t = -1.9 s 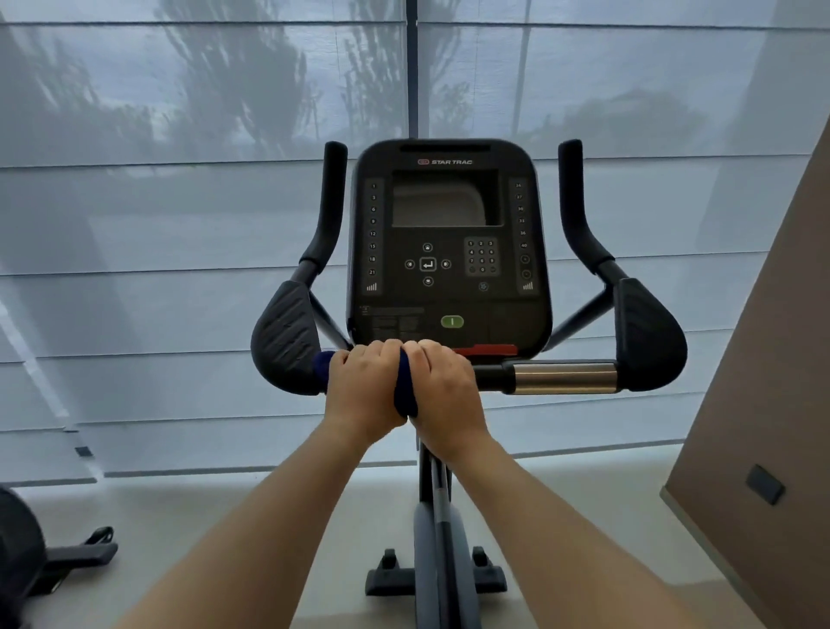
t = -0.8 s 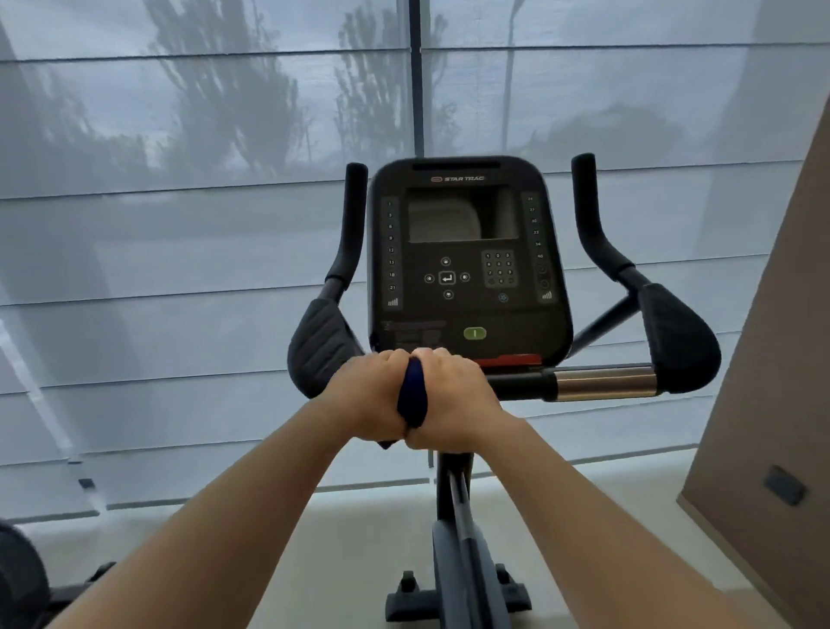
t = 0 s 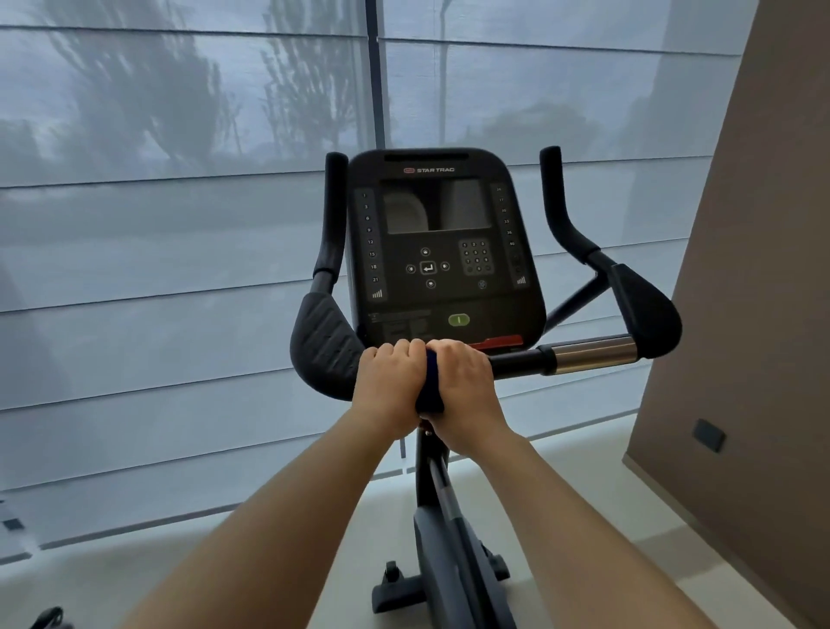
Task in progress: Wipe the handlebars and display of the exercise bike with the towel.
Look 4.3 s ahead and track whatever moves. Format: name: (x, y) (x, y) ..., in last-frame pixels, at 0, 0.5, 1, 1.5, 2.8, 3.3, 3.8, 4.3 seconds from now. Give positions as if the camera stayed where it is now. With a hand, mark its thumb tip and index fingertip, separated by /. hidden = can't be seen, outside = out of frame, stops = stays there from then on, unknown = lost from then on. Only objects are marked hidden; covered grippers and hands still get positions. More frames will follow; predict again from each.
blue towel: (429, 381) (444, 382) (504, 368) (462, 374) (313, 301) (314, 300) (284, 353) (313, 321)
left hand: (423, 400)/(422, 351) (448, 403)/(436, 347) (499, 380)/(496, 351) (459, 399)/(470, 344) (298, 304)/(313, 284) (297, 301)/(313, 281) (269, 359)/(287, 324) (308, 309)/(332, 293)
right hand: (418, 403)/(422, 350) (431, 407)/(432, 342) (500, 383)/(494, 341) (450, 401)/(460, 351) (311, 307)/(311, 284) (305, 306)/(307, 285) (278, 367)/(287, 329) (308, 300)/(329, 291)

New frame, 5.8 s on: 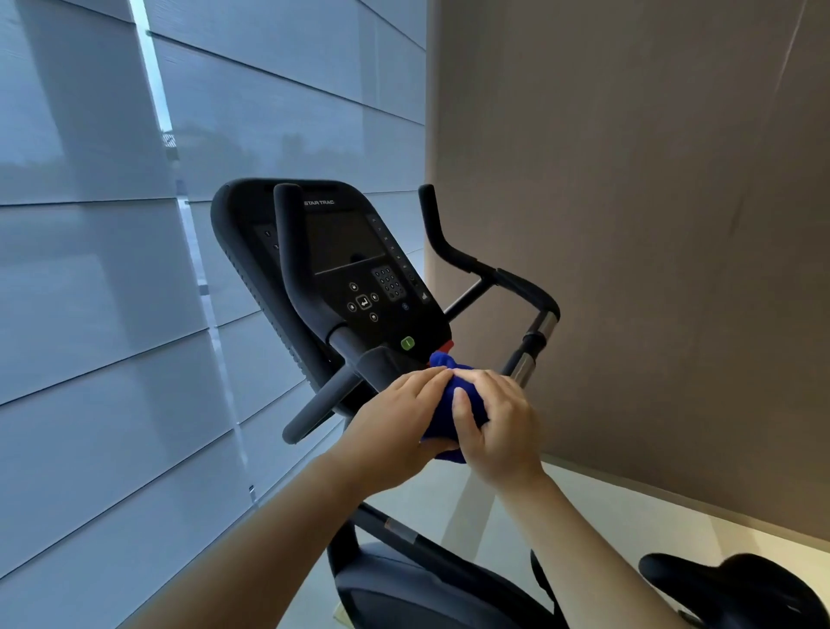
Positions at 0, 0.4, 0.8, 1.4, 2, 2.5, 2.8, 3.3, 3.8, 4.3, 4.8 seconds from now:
blue towel: (449, 407) (443, 372) (349, 334) (281, 223) (277, 275) (285, 283) (288, 281) (346, 314) (379, 334) (368, 340) (368, 333)
left hand: (462, 435)/(464, 368) (419, 366)/(445, 328) (340, 323)/(363, 296) (266, 237)/(275, 188) (262, 281)/(281, 240) (277, 301)/(293, 260) (288, 316)/(296, 268) (325, 305)/(349, 273) (366, 327)/(368, 314) (405, 320)/(411, 318) (403, 301)/(396, 314)
right hand: (457, 382)/(450, 378) (428, 374)/(446, 334) (335, 321)/(359, 300) (267, 234)/(292, 194) (268, 272)/(287, 241) (288, 296)/(299, 278) (285, 307)/(301, 275) (339, 330)/(351, 298) (415, 352)/(405, 322) (418, 386)/(428, 350) (410, 387)/(419, 364)

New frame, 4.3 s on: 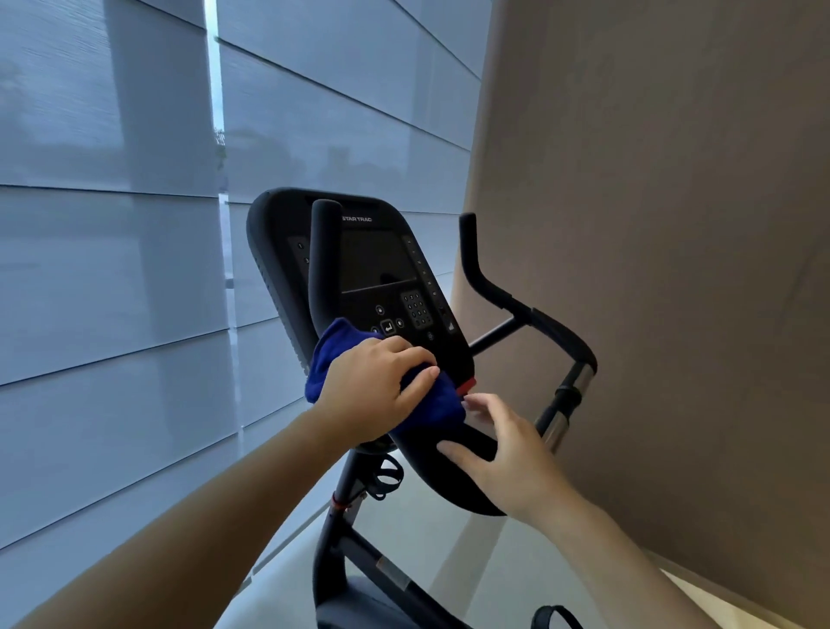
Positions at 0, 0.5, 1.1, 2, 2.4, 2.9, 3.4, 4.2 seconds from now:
blue towel: (389, 379) (390, 370) (390, 362) (308, 261) (311, 222) (320, 285) (347, 367) (463, 462)
left hand: (434, 364)/(439, 360) (433, 341)/(423, 351) (425, 331)/(418, 340) (287, 247)/(301, 212) (290, 215)/(319, 169) (309, 295)/(328, 231) (329, 364)/(358, 310) (455, 449)/(474, 404)
right hand: (438, 442)/(454, 400) (429, 444)/(442, 413) (433, 443)/(447, 409) (267, 271)/(348, 246) (284, 232)/(340, 197) (291, 312)/(335, 275) (335, 379)/(359, 340) (447, 491)/(454, 419)

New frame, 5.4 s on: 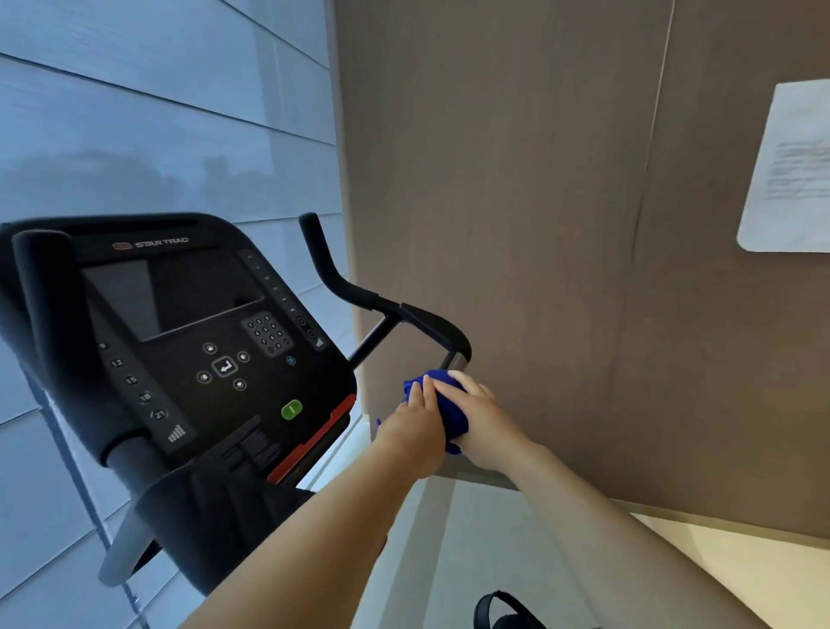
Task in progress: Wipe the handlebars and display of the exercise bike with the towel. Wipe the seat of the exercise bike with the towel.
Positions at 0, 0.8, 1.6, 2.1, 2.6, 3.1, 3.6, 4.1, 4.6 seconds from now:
blue towel: (444, 407) (453, 415) (750, 501) outside (791, 613) outside outside outside outside
left hand: (441, 441)/(429, 371) (443, 409)/(424, 414) (804, 561)/(734, 451) outside/(823, 562) (763, 616)/(759, 562) outside/(689, 608) (651, 619)/(635, 596) (663, 616)/(657, 625) (669, 617)/(656, 619)
right hand: (444, 425)/(435, 372) (454, 438)/(442, 399) (760, 503)/(741, 467) outside outside/(778, 573) outside/(741, 628) (685, 622)/(698, 596) (685, 614)/(697, 600) outside/(706, 615)

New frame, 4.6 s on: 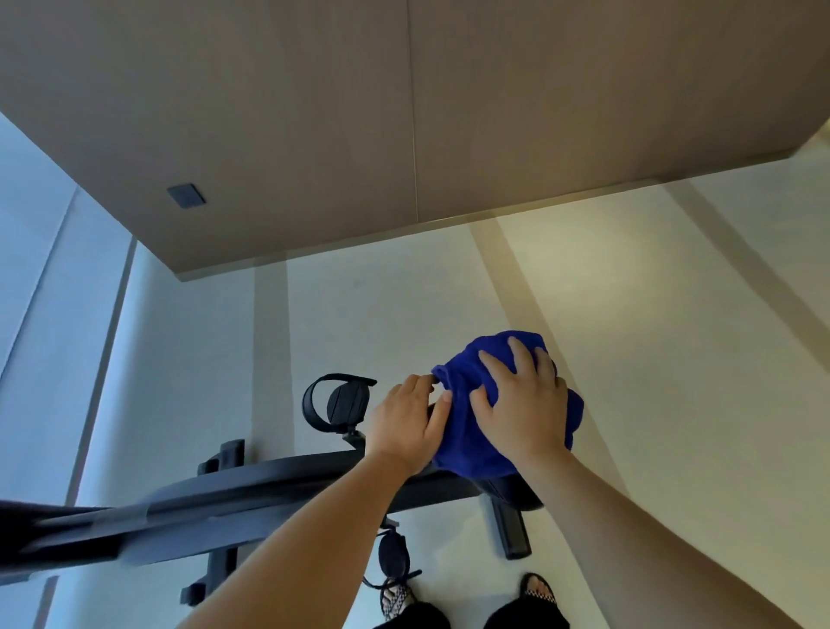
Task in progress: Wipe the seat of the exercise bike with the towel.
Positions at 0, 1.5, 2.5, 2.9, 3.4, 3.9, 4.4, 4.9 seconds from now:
blue towel: (499, 407) (496, 395) (514, 419) (489, 407) (479, 396) (476, 426) (456, 449) (423, 437)
left hand: (447, 390)/(442, 380) (451, 389)/(435, 384) (523, 398)/(486, 373) (492, 365)/(457, 351) (464, 353)/(438, 367) (454, 414)/(426, 431) (438, 403)/(400, 419) (398, 394)/(374, 405)
right hand: (480, 388)/(488, 355) (474, 367)/(477, 347) (543, 414)/(523, 359) (504, 372)/(483, 337) (472, 354)/(460, 350) (476, 362)/(448, 365) (457, 386)/(428, 386) (456, 383)/(418, 375)

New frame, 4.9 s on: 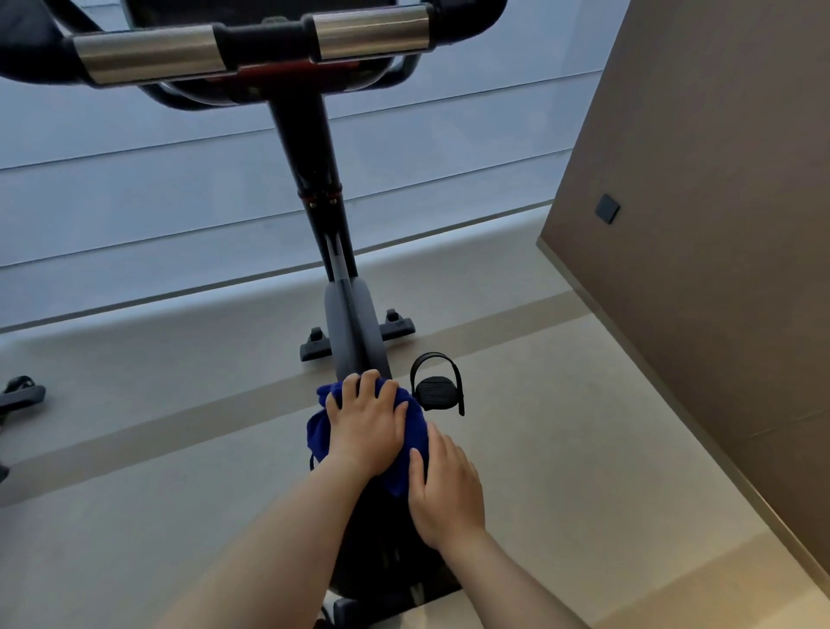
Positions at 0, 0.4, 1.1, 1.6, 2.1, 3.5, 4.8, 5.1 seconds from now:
blue towel: (370, 431) (364, 446) (370, 439) (367, 449) (374, 422) (371, 498) (378, 531) (368, 534)
left hand: (401, 399)/(394, 383) (394, 429)/(385, 406) (401, 409)/(391, 395) (397, 421)/(388, 405) (409, 398)/(402, 384) (364, 466)/(386, 428) (380, 475)/(432, 465) (365, 480)/(410, 477)
right hand: (413, 449)/(420, 414) (410, 466)/(414, 443) (413, 458)/(417, 433) (415, 466)/(416, 449) (420, 453)/(424, 421) (408, 476)/(425, 448) (380, 493)/(423, 501) (365, 503)/(401, 511)

